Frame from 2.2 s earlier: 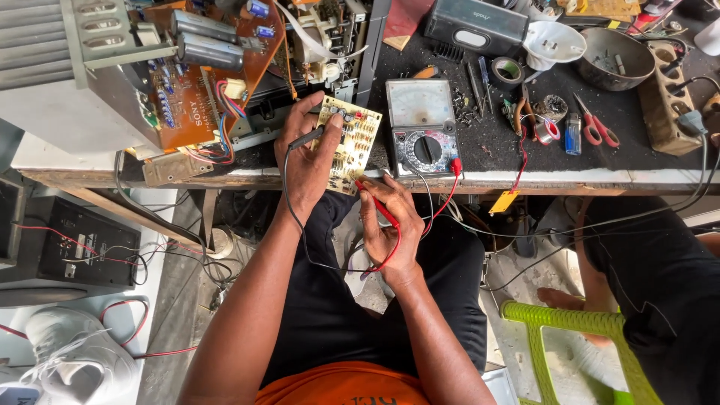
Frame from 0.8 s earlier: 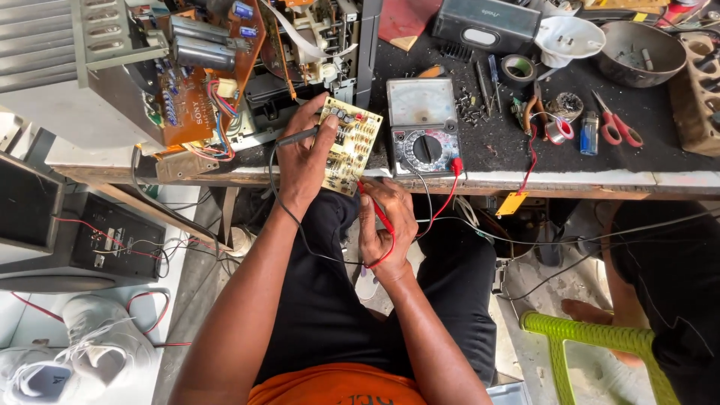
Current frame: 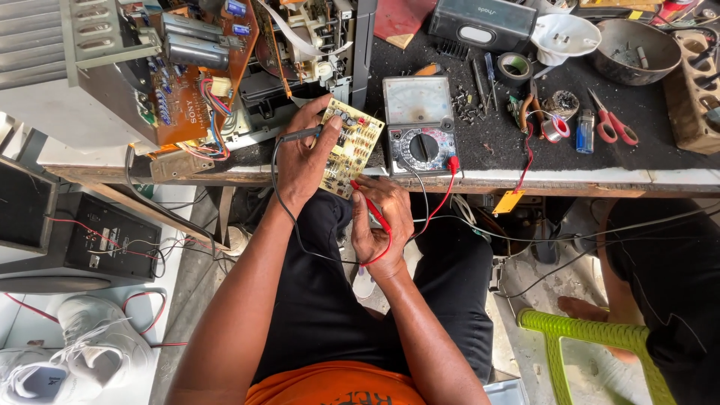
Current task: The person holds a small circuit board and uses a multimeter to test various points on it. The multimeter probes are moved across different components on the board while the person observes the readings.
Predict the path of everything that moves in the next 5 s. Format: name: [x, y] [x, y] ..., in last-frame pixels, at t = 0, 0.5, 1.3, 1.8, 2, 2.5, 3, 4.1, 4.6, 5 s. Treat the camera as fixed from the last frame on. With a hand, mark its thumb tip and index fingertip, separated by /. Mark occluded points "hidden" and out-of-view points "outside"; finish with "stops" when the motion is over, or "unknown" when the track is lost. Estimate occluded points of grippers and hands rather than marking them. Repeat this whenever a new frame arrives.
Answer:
red multimeter probe: [372, 207] [372, 204] [370, 205] [369, 210] [367, 215] [370, 228] stops
right hand: [352, 193]/[355, 192] [354, 186]/[355, 188] [349, 188]/[352, 189] [349, 194]/[352, 190] [348, 202]/[351, 190] [354, 215]/[354, 190] [352, 214]/[350, 191] stops

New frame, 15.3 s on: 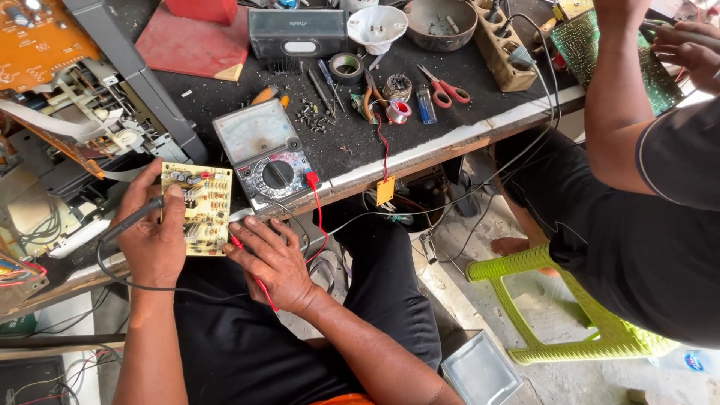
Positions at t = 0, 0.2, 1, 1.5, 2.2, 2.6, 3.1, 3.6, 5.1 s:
red multimeter probe: [258, 278] [257, 278] [254, 278] [254, 279] [254, 278] [257, 278] [247, 270] [241, 267] [242, 262]
right hand: [244, 258]/[225, 247] [245, 260]/[225, 248] [241, 258]/[219, 248] [240, 257]/[218, 248] [236, 261]/[218, 247] [238, 264]/[224, 247] [226, 266]/[222, 251] [219, 263]/[213, 251] [214, 256]/[208, 251]

